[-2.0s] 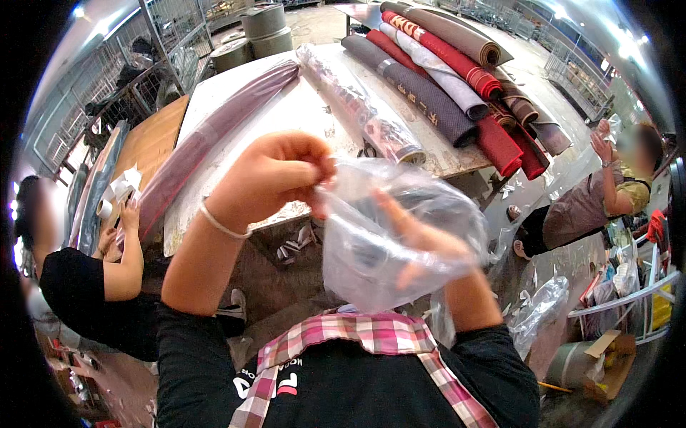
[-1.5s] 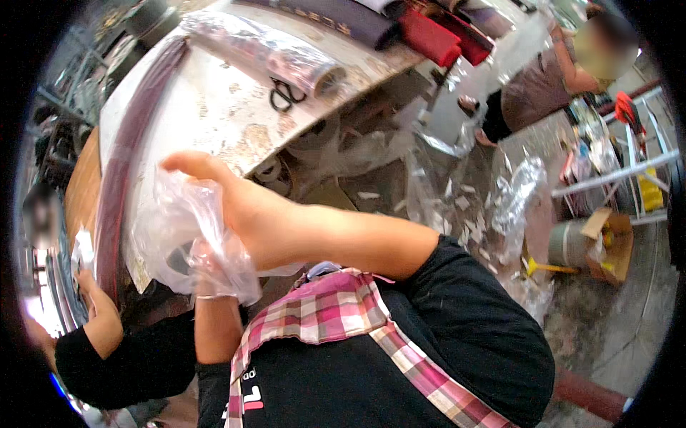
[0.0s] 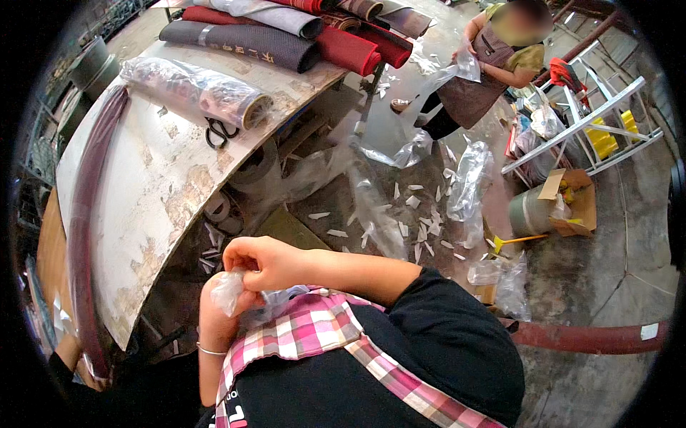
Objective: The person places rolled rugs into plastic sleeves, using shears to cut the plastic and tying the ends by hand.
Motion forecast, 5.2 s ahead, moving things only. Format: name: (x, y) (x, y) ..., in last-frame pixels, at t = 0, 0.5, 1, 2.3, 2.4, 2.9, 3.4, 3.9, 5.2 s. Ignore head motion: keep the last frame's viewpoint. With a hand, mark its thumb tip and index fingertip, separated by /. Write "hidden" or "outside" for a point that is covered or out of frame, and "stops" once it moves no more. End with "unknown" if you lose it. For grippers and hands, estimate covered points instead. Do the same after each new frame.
beige-gray rolled rug: (273, 305) (277, 297) (269, 295) (247, 298) (254, 290) (269, 300) (131, 168) (138, 204) (138, 166)
clear plastic sleeve: (244, 297) (266, 284) (274, 277) (269, 276) (267, 257) (280, 304) (162, 159) (142, 204) (164, 182)
black shears: (218, 129) (218, 129) (218, 129) (218, 129) (218, 129) (218, 129) (218, 129) (218, 129) (273, 217)
left hand: (253, 294)/(246, 283) (244, 277)/(231, 266) (256, 271)/(233, 245) (245, 279)/(233, 237) (259, 281)/(234, 239) (262, 324)/(242, 298) (72, 139)/(57, 132) (204, 330)/(207, 319) (253, 291)/(252, 282)
right hand: (247, 285)/(230, 270) (241, 253)/(244, 242) (259, 262)/(244, 258) (244, 258)/(230, 257) (232, 257)/(224, 255) (301, 275)/(270, 257) (112, 80)/(122, 59) (204, 314)/(207, 302) (280, 231)/(263, 214)

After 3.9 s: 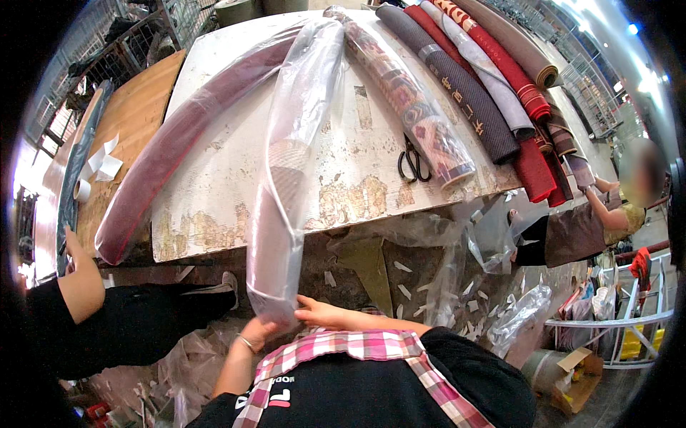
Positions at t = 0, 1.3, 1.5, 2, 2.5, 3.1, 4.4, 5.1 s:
beige-gray rolled rug: (290, 160) (326, 132) (326, 132) (326, 132) (334, 132) (354, 160) (334, 177) (350, 170)
clear plastic sleeve: (290, 160) (330, 162) (327, 172) (323, 157) (337, 136) (357, 155) (338, 171) (354, 166)
black shears: (412, 159) (409, 272) (409, 285) (407, 220) (402, 167) stops
long clear plastic tubing: hidden hidden hidden (289, 330) (288, 329) (272, 354) (292, 363) (297, 342)
left hand: (275, 318)/(279, 305) (351, 318)/(355, 311) (362, 317)/(360, 316) (305, 316)/(309, 315) (367, 294)/(362, 295) (390, 260)/(389, 260) (373, 297)/(364, 289) (376, 283)/(377, 280)
right hand: (295, 311)/(296, 297) (409, 287)/(399, 260) (405, 301)/(385, 275) (402, 222)/(398, 224) (357, 253)/(354, 263) (392, 294)/(387, 284) (374, 301)/(374, 295) (389, 297)/(390, 294)

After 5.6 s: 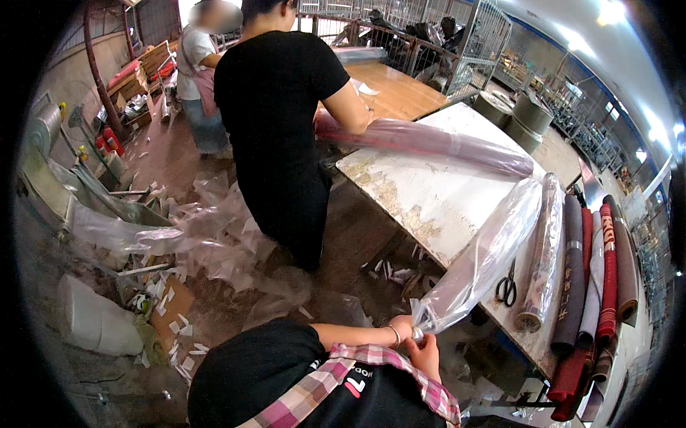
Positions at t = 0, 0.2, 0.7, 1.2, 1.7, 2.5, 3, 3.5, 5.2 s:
beige-gray rolled rug: (491, 251) (487, 251) (484, 255) (490, 252) (483, 220) (382, 115) stops
clear plastic sleeve: (491, 255) (487, 254) (484, 259) (487, 255) (481, 221) (382, 115) stops
patterned rolled rug in plastic: (543, 251) (543, 251) (543, 251) (543, 251) (543, 251) (540, 215) (487, 170) (459, 171) (459, 171)
dark gray rolled rug with gold characters: (570, 273) (570, 273) (570, 273) (570, 273) (570, 273) (570, 273) (567, 273) (523, 232) (486, 244)
long clear plastic tubing: (338, 310) (338, 309) (356, 302) (391, 295) (401, 300) (444, 307) (411, 172) (414, 303) (450, 356)
left hand: (414, 328)/(413, 327) (418, 334)/(414, 329) (417, 342)/(413, 345) (400, 316)/(400, 313) (406, 244)/(415, 252) (463, 284)/(461, 285) (424, 187)/(421, 188) (417, 317)/(412, 318) (416, 367)/(419, 363)
right hand: (410, 341)/(423, 335) (414, 340)/(418, 343) (415, 348)/(421, 348) (411, 340)/(407, 348) (499, 326)/(506, 322) (508, 262)/(510, 249) (562, 339)/(550, 350) (484, 302)/(486, 303) (428, 361)/(438, 352)

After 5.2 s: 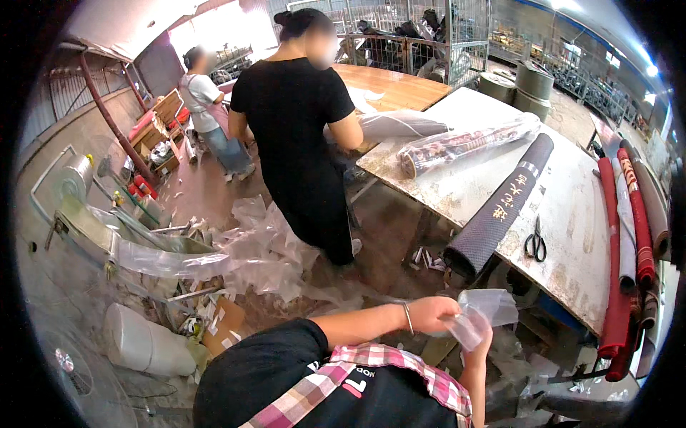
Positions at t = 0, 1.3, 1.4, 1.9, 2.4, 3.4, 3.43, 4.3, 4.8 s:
dark gray rolled rug with gold characters: (507, 201) (507, 201) (507, 201) (507, 201) (507, 201) (507, 201) (507, 201) (507, 201) (517, 191)
long clear plastic tubing: (482, 314) (480, 351) (476, 350) (459, 341) (436, 342) (460, 329) (457, 330) (455, 260) (464, 269)
left hand: (448, 325)/(450, 320) (445, 351)/(446, 347) (448, 345)/(448, 342) (428, 350)/(432, 344) (427, 322)/(424, 319) (425, 349)/(422, 346) (422, 350)/(418, 345) (434, 246)/(434, 250) (459, 253)/(460, 256)
right hand: (463, 324)/(473, 314) (495, 329)/(492, 335) (497, 330)/(493, 337) (473, 321)/(474, 325) (444, 328)/(441, 334) (461, 360)/(465, 351) (465, 361)/(466, 358) (486, 261)/(486, 265) (501, 261)/(496, 264)

